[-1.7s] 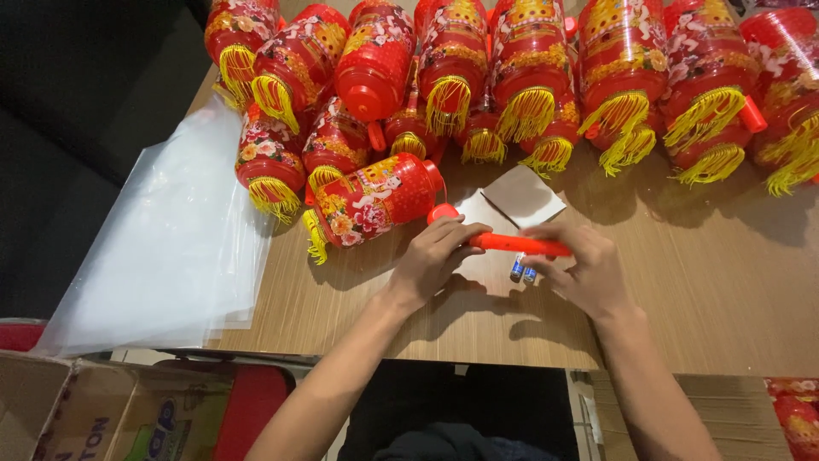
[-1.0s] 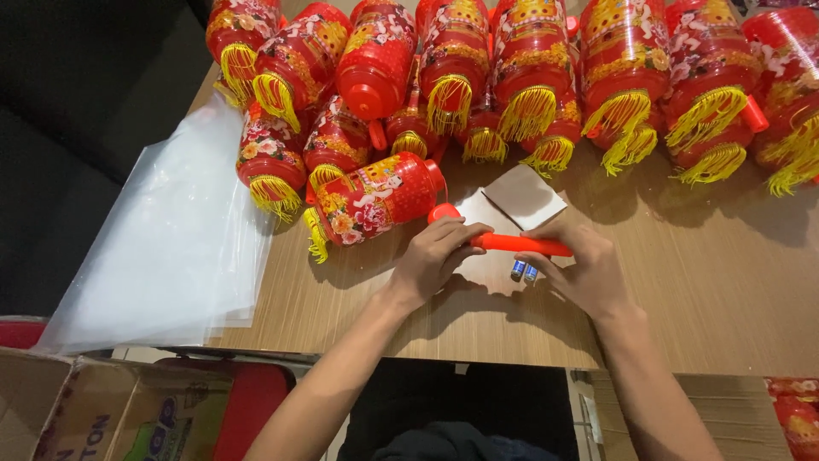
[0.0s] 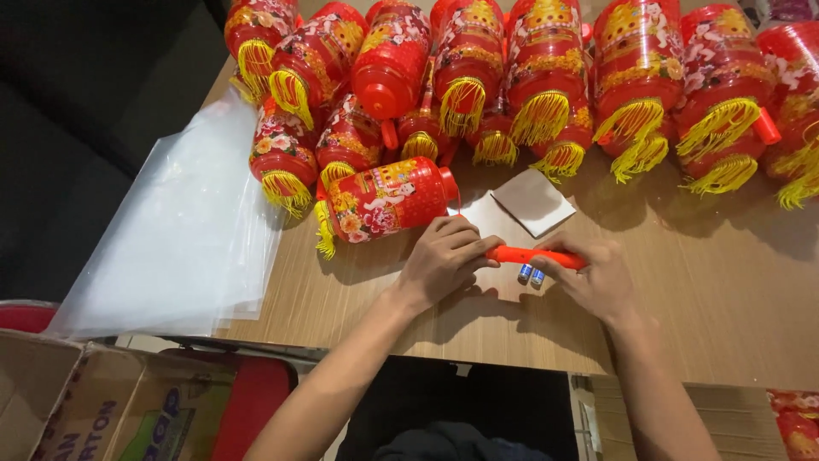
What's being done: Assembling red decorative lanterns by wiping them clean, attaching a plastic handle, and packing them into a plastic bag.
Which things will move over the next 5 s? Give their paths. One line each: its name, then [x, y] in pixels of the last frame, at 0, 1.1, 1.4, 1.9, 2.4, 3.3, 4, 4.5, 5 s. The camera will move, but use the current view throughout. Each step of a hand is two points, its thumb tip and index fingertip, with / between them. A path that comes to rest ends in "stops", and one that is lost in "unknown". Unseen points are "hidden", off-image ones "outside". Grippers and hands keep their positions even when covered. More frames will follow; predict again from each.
red lantern with yellow tassel: [386, 201] [386, 201] [386, 201] [386, 201] [386, 201] [386, 201] [386, 201] [390, 210] [509, 119]
red plastic lantern handle: [530, 256] [524, 303] [524, 303] [524, 303] [524, 303] [524, 303] [524, 303] [524, 303] [536, 300]
clear plastic bag: [177, 233] [177, 233] [155, 233] [105, 252] [335, 227] [520, 266] [373, 202] [358, 278] [341, 258]
left hand: [498, 262]/[500, 238] [224, 243]/[219, 243] [214, 243]/[196, 235] [96, 247]/[98, 244] [277, 299]/[280, 289] [506, 236]/[498, 180] [277, 186]/[286, 155] [290, 226]/[288, 186] [298, 218]/[300, 172]
right hand: [531, 262]/[537, 257] [285, 271]/[292, 268] [264, 280]/[267, 274] [230, 282]/[236, 248] [460, 206]/[387, 189] [530, 289]/[511, 221] [533, 255]/[545, 205] [418, 238]/[429, 172] [518, 199]/[595, 125]

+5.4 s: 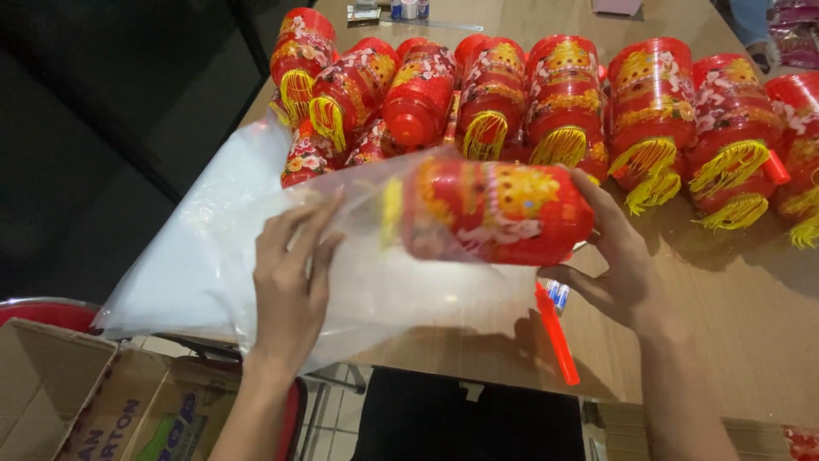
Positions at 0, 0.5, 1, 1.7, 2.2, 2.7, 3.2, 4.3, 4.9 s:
red lantern with yellow tassel: [493, 213] [445, 271] [459, 282] [436, 313] [458, 343] [462, 304] [494, 268] [471, 314] [479, 317]
red plastic lantern handle: [555, 333] [564, 344] [560, 340] [515, 348] [687, 249] [606, 275] [562, 325] [537, 349] [530, 361]
clear plastic bag: [377, 269] [407, 316] [432, 330] [438, 325] [461, 337] [475, 315] [525, 287] [495, 250] [500, 266]
left hand: [338, 237]/[340, 197] [425, 340]/[402, 185] [448, 344]/[452, 212] [438, 391]/[426, 226] [455, 420]/[441, 249] [468, 402]/[414, 202] [495, 366]/[434, 185] [407, 209]/[418, 201] [439, 217]/[432, 195]
right hand: [537, 275]/[577, 175] [526, 313]/[499, 228] [531, 309]/[512, 225] [554, 301]/[549, 265] [683, 262]/[756, 198] [688, 278]/[661, 240] [679, 293]/[655, 203] [597, 219]/[593, 179] [561, 215]/[563, 204]

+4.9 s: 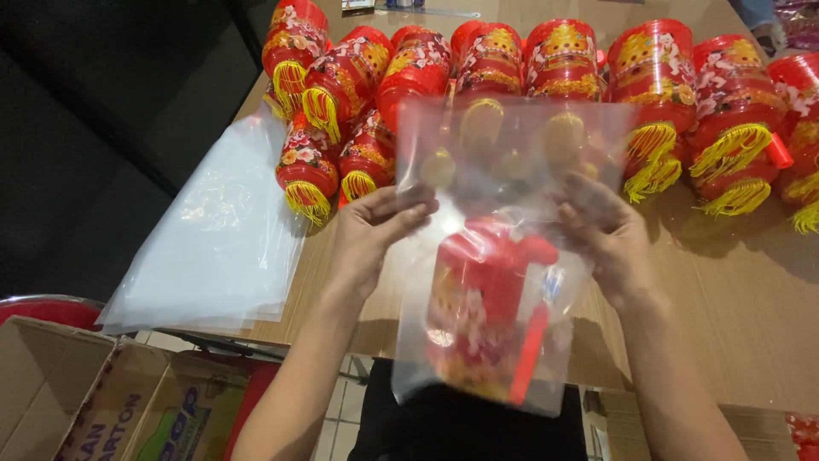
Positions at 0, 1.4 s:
red lantern with yellow tassel: [476, 307] [451, 308]
clear plastic bag: [496, 256] [480, 301]
left hand: [433, 207]/[426, 185] [434, 337]/[476, 166]
right hand: [558, 203]/[560, 192] [516, 277]/[518, 208]

